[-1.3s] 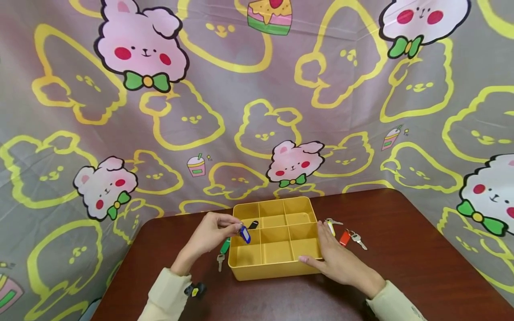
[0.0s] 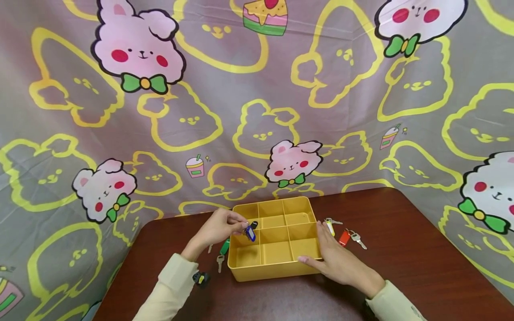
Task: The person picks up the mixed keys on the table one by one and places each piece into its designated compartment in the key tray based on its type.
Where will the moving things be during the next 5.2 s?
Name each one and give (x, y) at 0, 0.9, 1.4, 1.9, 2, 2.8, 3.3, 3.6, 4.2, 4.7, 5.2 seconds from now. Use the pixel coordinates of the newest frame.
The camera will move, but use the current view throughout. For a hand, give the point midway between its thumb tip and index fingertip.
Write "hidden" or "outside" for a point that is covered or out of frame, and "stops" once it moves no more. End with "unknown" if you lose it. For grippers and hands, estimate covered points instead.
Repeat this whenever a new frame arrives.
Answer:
key with blue tag: (251, 233) (253, 239) (244, 256) stops
key with lilac tag: (210, 250) (210, 250) (210, 250) (210, 250) (210, 250) (210, 250) (210, 250) (210, 250) (210, 250) (210, 250) (201, 238)
left hand: (247, 225) (251, 232) (248, 231) (245, 227) (243, 226) (222, 224) (212, 227) (210, 231) (211, 234) stops

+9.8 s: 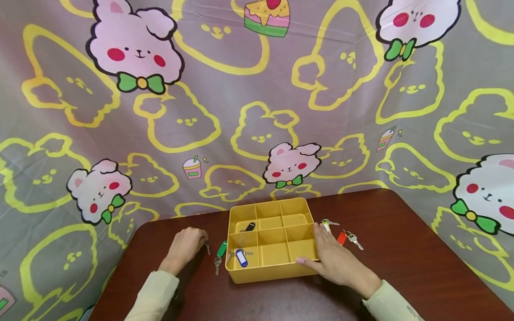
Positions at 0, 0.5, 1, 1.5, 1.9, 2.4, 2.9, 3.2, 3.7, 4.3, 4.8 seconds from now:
key with lilac tag: (206, 245) (204, 245) (204, 244) (207, 241) (208, 240) (209, 237) (212, 232) (214, 230) (219, 227) (225, 223) (231, 218)
left hand: (205, 241) (204, 237) (205, 236) (207, 234) (206, 232) (206, 230) (208, 226) (210, 224) (217, 219) (223, 215) (229, 211)

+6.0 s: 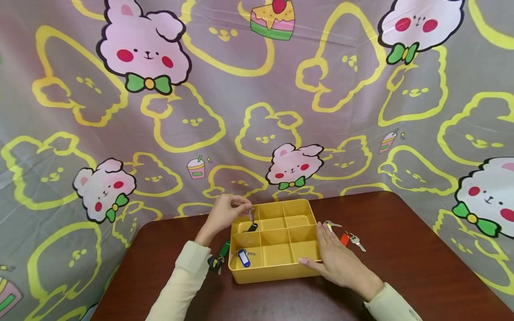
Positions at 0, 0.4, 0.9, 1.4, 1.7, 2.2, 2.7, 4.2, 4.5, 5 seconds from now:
key with lilac tag: (251, 215) (256, 214) (262, 212) (266, 208) (266, 207) (270, 209) (274, 211) (273, 223) stops
left hand: (251, 207) (255, 206) (262, 204) (265, 199) (265, 199) (269, 200) (273, 202) (267, 204) (264, 205) (259, 208)

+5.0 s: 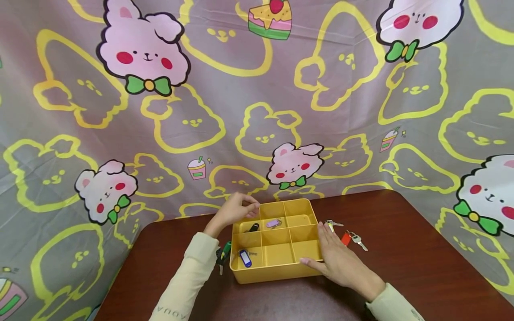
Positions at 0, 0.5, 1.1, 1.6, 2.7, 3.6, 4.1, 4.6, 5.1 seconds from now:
left hand: (259, 208) (257, 212) (251, 219) (241, 225) (224, 244) (226, 258) (225, 259) stops

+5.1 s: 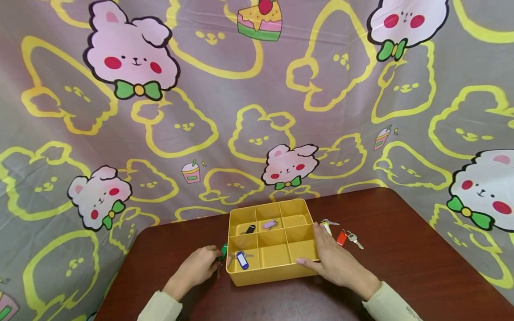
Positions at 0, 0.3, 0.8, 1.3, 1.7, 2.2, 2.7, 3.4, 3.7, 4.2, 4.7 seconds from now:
key with green tag: (222, 256) (223, 256) (223, 257) (223, 258) (224, 259) (224, 259) (221, 259) (219, 259) (219, 256) (218, 251) (221, 245)
left hand: (219, 263) (218, 264) (217, 266) (217, 267) (217, 267) (219, 263) (216, 258) (214, 252) (215, 250) (215, 244) (214, 238)

